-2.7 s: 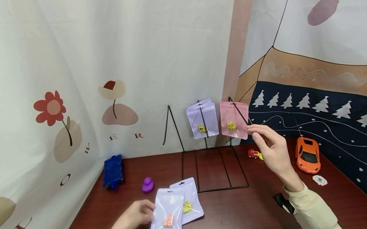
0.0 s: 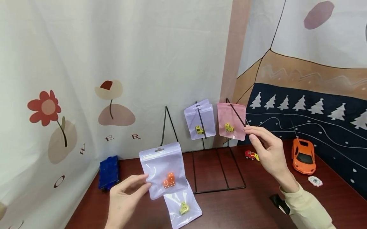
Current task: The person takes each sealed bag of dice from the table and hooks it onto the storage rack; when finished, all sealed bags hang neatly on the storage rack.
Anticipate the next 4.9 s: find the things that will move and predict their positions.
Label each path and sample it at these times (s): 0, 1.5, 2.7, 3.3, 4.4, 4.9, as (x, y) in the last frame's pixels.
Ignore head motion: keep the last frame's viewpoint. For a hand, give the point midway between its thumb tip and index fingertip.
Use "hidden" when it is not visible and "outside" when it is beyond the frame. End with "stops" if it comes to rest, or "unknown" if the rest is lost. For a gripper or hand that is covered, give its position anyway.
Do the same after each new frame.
lavender bag with orange dice: (164, 170) (167, 161) (168, 144) (168, 140) (169, 132) (170, 130)
left hand: (143, 181) (148, 170) (152, 153) (153, 149) (154, 139) (155, 136)

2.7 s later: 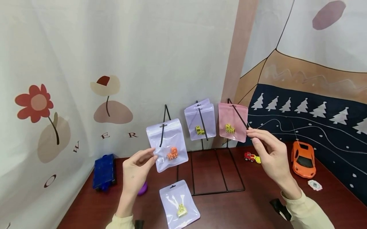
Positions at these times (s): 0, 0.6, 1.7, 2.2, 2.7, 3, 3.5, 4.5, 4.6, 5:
lavender bag with orange dice: (167, 145) (168, 141) (169, 132) (169, 130) (169, 126) (168, 126) (166, 123) stops
left hand: (150, 154) (151, 150) (152, 139) (154, 136) (154, 132) (153, 131) (151, 133) (159, 143) (161, 147) (165, 171)

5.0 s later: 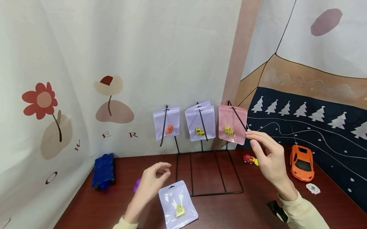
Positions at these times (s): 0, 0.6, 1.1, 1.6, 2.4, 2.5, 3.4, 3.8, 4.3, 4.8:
lavender bag with yellow dice: (178, 205) (178, 205) (179, 205) (179, 205) (177, 197) (177, 196) (177, 177) (180, 191) (166, 175) (156, 166)
left hand: (165, 171) (167, 196) (161, 211) (162, 211) (160, 199) (160, 198) (158, 185) (154, 185) (135, 177) (126, 174)

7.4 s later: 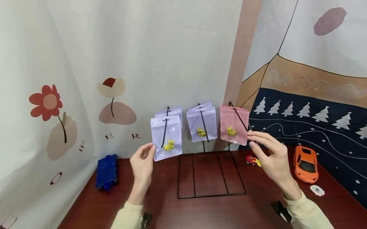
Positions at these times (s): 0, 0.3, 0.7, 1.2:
lavender bag with yellow dice: (167, 137) (167, 134) (168, 131) (168, 130)
left hand: (149, 146) (150, 142) (152, 139) (152, 138)

